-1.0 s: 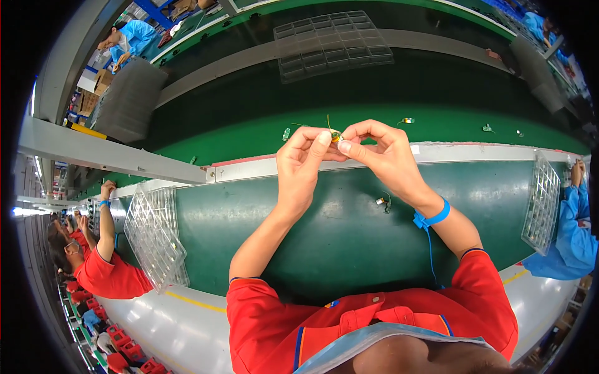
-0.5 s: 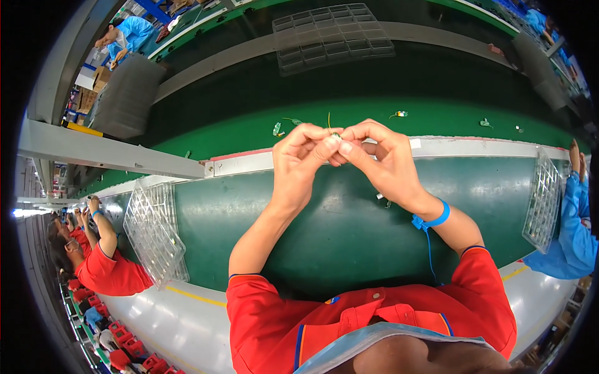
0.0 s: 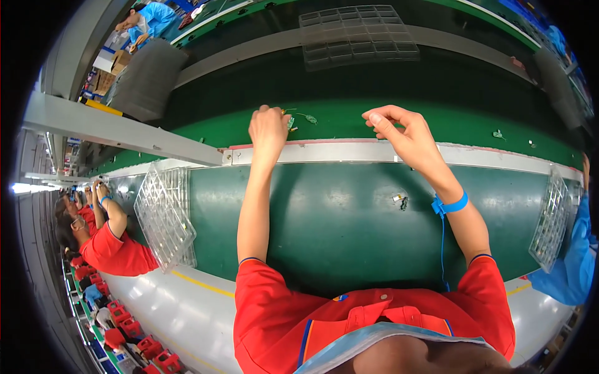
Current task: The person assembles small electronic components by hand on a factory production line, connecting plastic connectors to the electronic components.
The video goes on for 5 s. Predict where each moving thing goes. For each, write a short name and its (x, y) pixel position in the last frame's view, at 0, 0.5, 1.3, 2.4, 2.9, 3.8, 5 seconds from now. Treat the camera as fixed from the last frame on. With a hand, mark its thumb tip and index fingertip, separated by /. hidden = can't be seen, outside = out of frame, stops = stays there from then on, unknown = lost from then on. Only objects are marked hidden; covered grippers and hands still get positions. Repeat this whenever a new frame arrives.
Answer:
small green circuit board with wires: (289, 122) (346, 128) (358, 156) (359, 151) hidden hidden (248, 119)
small green circuit board with wires: hidden hidden hidden hidden (337, 137) (310, 118) (350, 129)
left hand: (283, 115)/(277, 114) (339, 124)/(339, 121) (359, 155)/(363, 142) (357, 148)/(362, 148) (292, 112)/(295, 107) (296, 110)/(299, 108) (340, 125)/(345, 121)
right hand: (373, 116)/(368, 117) (359, 143)/(356, 128) (374, 150)/(370, 153) (380, 150)/(378, 137) (379, 133)/(380, 127) (378, 136)/(378, 131) (365, 148)/(368, 124)

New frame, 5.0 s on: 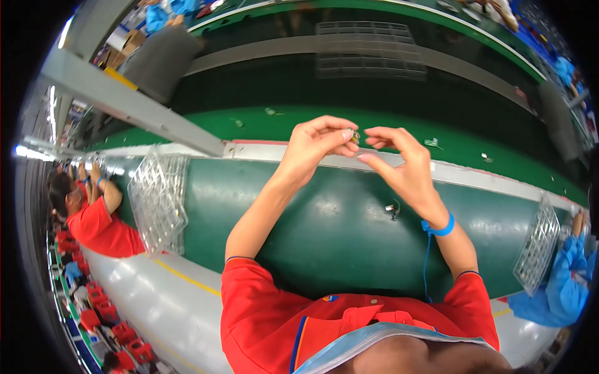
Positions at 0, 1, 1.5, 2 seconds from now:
small green circuit board with wires: (355, 137) (368, 149) stops
left hand: (346, 131)/(352, 128) (362, 147)/(368, 139) (362, 151)/(368, 140) (359, 146)/(366, 139)
right hand: (367, 156)/(373, 134) (379, 157)/(381, 151) (376, 154)/(381, 151) (371, 156)/(381, 144)

